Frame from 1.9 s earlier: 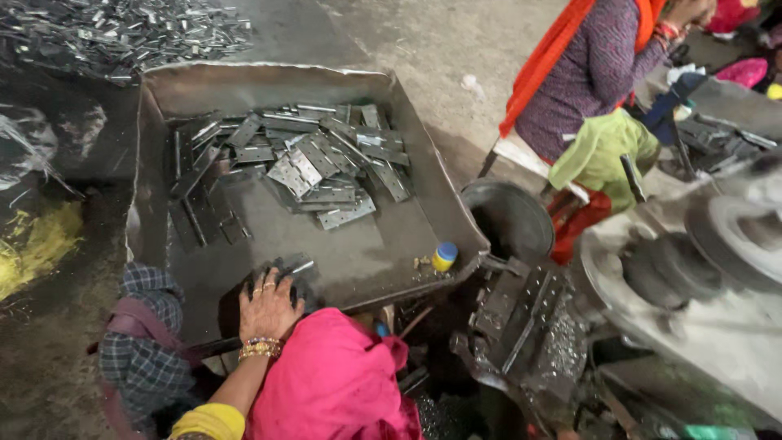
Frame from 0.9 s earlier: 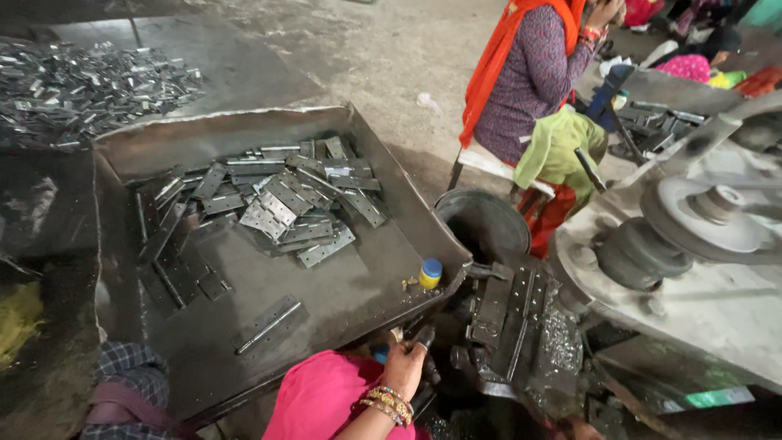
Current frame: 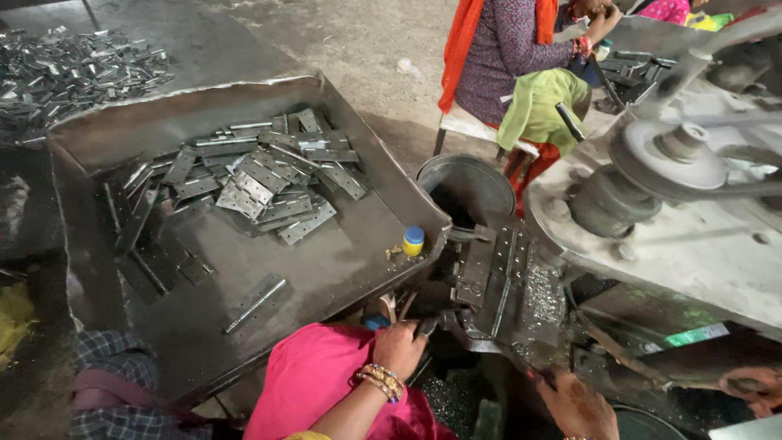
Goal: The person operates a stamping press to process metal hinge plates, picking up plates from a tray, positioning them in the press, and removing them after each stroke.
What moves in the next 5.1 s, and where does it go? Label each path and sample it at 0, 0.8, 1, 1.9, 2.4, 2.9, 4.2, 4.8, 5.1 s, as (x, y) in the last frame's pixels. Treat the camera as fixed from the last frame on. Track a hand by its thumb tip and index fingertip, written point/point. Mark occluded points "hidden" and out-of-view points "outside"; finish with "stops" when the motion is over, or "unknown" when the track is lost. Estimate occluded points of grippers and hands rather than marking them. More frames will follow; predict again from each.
steel hinge plate: (425, 328) (483, 287) (489, 283) (486, 263) (494, 252) (499, 247) (497, 308) (498, 279) (504, 289)
bent metal press lever: (520, 364) (518, 352) (516, 355) (492, 377) (497, 376) (504, 391) (528, 379) (519, 366) (535, 356)
left hand: (424, 334)/(417, 332) (490, 305)/(484, 278) (487, 311)/(482, 300) (489, 292)/(482, 277) (487, 278)/(485, 267) (491, 272)/(488, 260) (489, 335)/(496, 321) (504, 297)/(494, 273) (518, 309)/(514, 306)
right hand: (537, 381)/(552, 369) (514, 363)/(528, 358) (510, 363)/(523, 358) (501, 409)/(510, 410) (496, 402)/(507, 406) (503, 416)/(518, 420) (558, 360)/(579, 355) (549, 353)/(571, 351) (551, 354)/(567, 353)

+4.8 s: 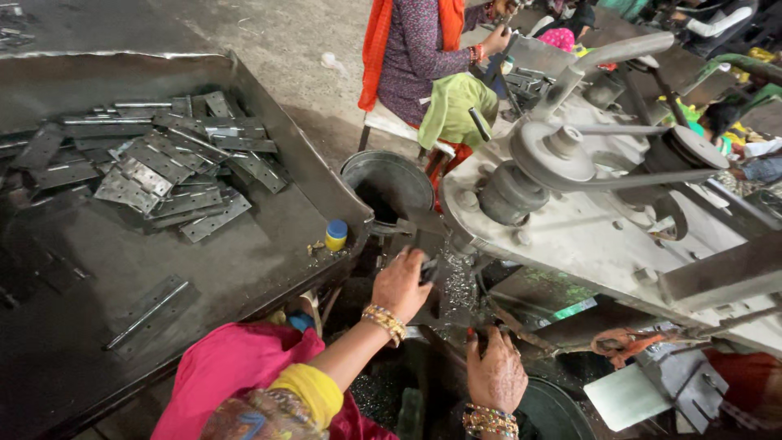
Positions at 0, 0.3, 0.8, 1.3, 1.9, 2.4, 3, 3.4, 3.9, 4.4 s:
steel hinge plate: (426, 268) (433, 279) (423, 281) (421, 270) (426, 269) (426, 262) (434, 254) (430, 258) (429, 247) (433, 243)
bent metal press lever: (445, 348) (459, 338) (452, 340) (447, 338) (446, 350) (441, 361) (435, 355) (430, 374) (427, 370) (426, 363)
left hand: (432, 284)/(424, 262) (445, 298)/(441, 295) (421, 307)/(418, 295) (424, 289)/(418, 279) (426, 297)/(420, 284) (417, 289)/(416, 278) (425, 285)/(422, 275) (422, 288)/(417, 282) (426, 275)/(423, 265) (425, 256)/(422, 249)
right hand: (471, 334)/(490, 331) (473, 335)/(486, 334) (457, 341)/(475, 351) (450, 347)/(468, 355) (464, 371)/(462, 367) (450, 378)/(459, 388) (448, 372)/(456, 396) (442, 384)/(450, 401) (440, 384)/(450, 395) (441, 388)/(451, 395)

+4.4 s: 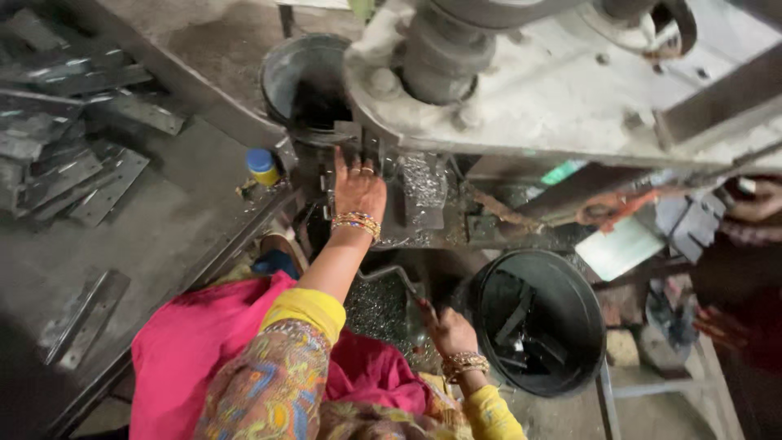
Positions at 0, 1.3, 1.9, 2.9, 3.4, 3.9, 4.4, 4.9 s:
bent metal press lever: (412, 291) (429, 272) (431, 274) (449, 272) (438, 263) (435, 269) (427, 274) (431, 277)
steel hinge plate: hidden hidden hidden (148, 266) (141, 281) (161, 249) (158, 260) (304, 221)
bunch of steel hinge plates: (88, 181) (90, 204) (71, 249) (99, 250) (103, 261) (121, 239) (124, 250) (124, 250)
left hand: (376, 183)/(371, 174) (154, 182)/(126, 167) (151, 234)/(104, 203) (137, 273)/(111, 261) (129, 307)/(96, 269) (156, 266)/(119, 255) (138, 278)/(128, 260) (275, 230)/(270, 207)
right hand: (431, 312)/(443, 314) (473, 268)/(480, 269) (468, 264)/(471, 273) (484, 254)/(490, 269) (480, 253)/(483, 269) (464, 254)/(468, 268) (464, 273)/(470, 279) (447, 279)/(457, 277)

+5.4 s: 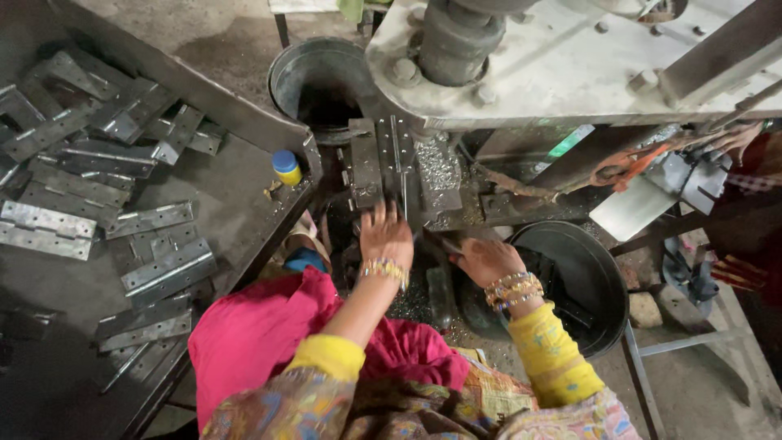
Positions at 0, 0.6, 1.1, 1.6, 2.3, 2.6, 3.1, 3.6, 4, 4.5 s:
bent metal press lever: (445, 246) (442, 249) (447, 254) (436, 263) (448, 254) (463, 249) (461, 253) (457, 250) (436, 264) (444, 258)
steel hinge plate: (398, 199) (395, 186) (396, 170) (393, 150) (388, 141) (416, 216) (406, 189) (399, 189) (394, 179) (391, 169)
left hand: (401, 225)/(397, 213) (401, 219)/(399, 204) (400, 195)/(390, 191) (399, 180)/(394, 169) (389, 175)/(389, 160) (409, 233)/(411, 216) (404, 220)/(400, 215) (408, 215)/(398, 206) (398, 209)/(393, 200) (400, 197)/(394, 189)
right hand: (454, 258)/(470, 254) (464, 271)/(460, 256) (460, 272)/(464, 261) (452, 273)/(461, 275) (461, 258)/(475, 271) (490, 213)/(494, 213) (482, 218)/(486, 230) (467, 215)/(479, 236) (466, 279)/(466, 276) (457, 262)/(473, 268)

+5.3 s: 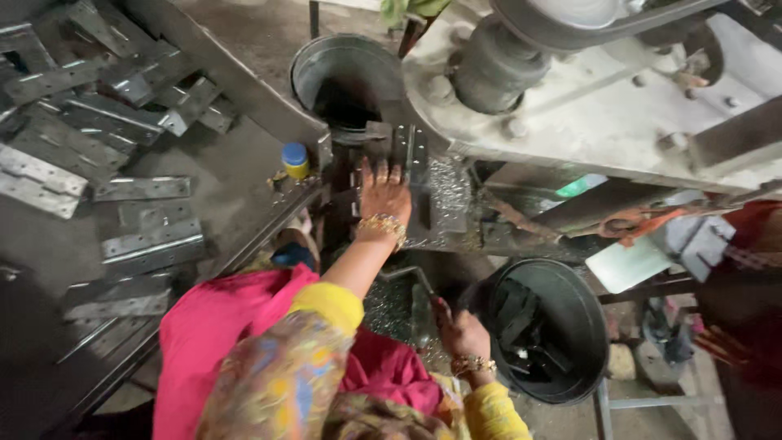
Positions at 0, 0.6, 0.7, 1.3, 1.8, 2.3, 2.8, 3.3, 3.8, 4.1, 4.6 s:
bent metal press lever: (425, 285) (448, 266) stops
left hand: (402, 191)/(401, 179) (343, 217)/(343, 197) (316, 210)/(320, 197) (319, 191)/(321, 174) (326, 188)/(326, 173) (330, 186)/(330, 172) (331, 184)/(331, 169) (335, 188)/(327, 174) (330, 192)/(330, 176) (332, 191)/(328, 175) (340, 190)/(330, 176)
right hand: (441, 317)/(456, 330) (476, 256)/(488, 271) (479, 256)/(491, 269) (483, 255)/(496, 261) stops

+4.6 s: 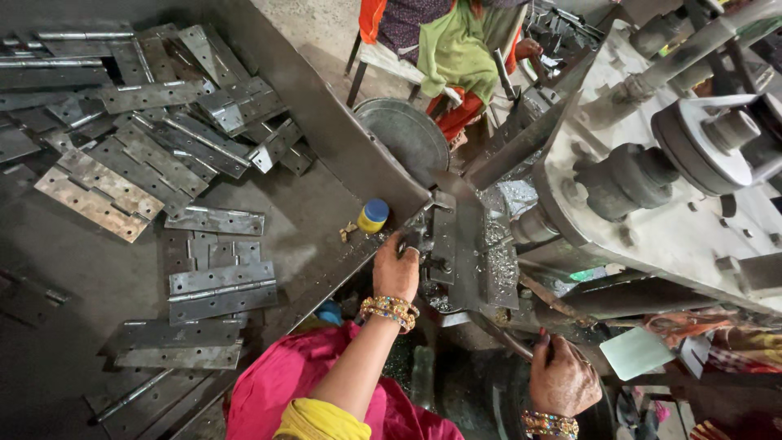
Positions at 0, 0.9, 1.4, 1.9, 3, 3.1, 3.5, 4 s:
bent metal press lever: (501, 337) (502, 336) (503, 336) (504, 339) (518, 350) (515, 350) (496, 359) (499, 346)
steel hinge plate: (282, 147) (282, 147) (282, 147) (282, 147) (282, 147) (290, 150) (266, 134) (291, 184)
left hand: (412, 248)/(400, 231) (415, 248)/(406, 230) (414, 249)/(406, 231) (395, 239)/(393, 222) (312, 192)/(297, 171) (292, 172)/(281, 149) (287, 160)/(281, 129) (297, 211)/(295, 200)
right hand: (545, 334)/(550, 338) (545, 332)/(553, 335) (547, 333)/(553, 337) (541, 337)/(547, 348) (556, 345)/(557, 347) (557, 345)/(558, 347) (543, 357)/(547, 353) (543, 345)/(550, 343)

